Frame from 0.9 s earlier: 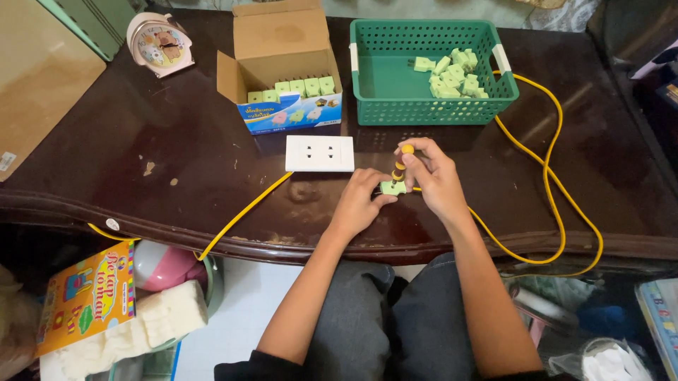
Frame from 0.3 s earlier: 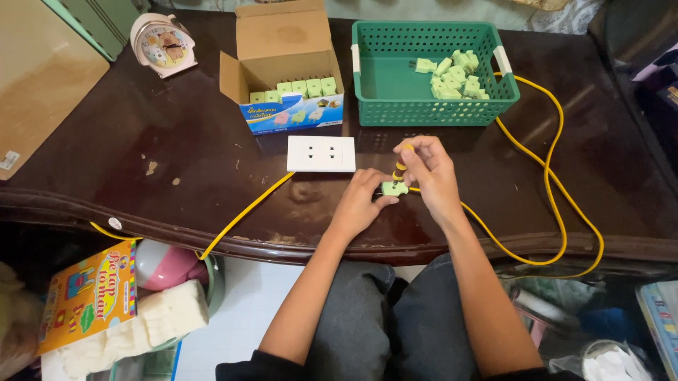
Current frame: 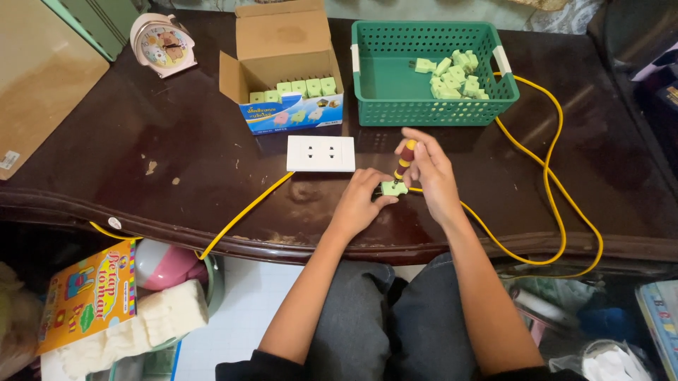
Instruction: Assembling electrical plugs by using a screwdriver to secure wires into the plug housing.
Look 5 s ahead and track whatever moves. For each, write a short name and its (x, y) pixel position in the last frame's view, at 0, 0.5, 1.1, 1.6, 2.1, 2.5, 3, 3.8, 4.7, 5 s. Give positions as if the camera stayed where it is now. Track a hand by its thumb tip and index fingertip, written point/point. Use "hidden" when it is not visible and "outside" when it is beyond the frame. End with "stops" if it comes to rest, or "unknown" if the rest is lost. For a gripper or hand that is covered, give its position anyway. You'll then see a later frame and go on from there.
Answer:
red and yellow screwdriver: (405, 160) (404, 160) (400, 169) (374, 195) (395, 167) (406, 161) (405, 162) (409, 168) stops
right hand: (420, 143)/(404, 132) (419, 147)/(405, 134) (423, 146)/(409, 134) (383, 202)/(378, 176) (384, 175)/(391, 168) (415, 159)/(408, 145) (420, 153)/(408, 141) (414, 156)/(421, 150) (423, 151)/(410, 142) (412, 157)/(419, 151)

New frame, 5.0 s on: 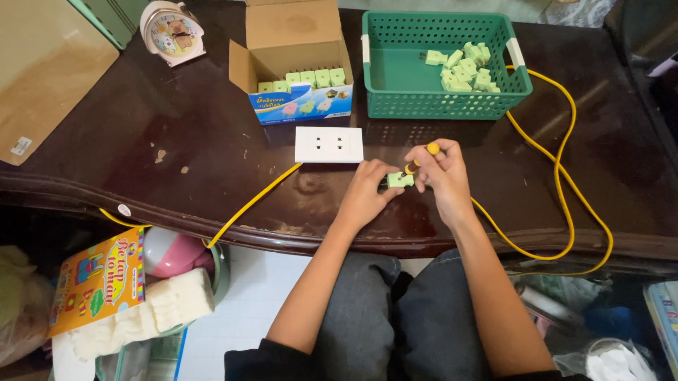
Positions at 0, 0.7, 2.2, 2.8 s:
left hand: (401, 191)/(398, 172) (399, 192)/(397, 174) (407, 206)/(391, 168) (414, 197)/(395, 168)
right hand: (422, 149)/(429, 143) (425, 147)/(417, 142) (433, 140)/(436, 140) (435, 140)/(435, 142)

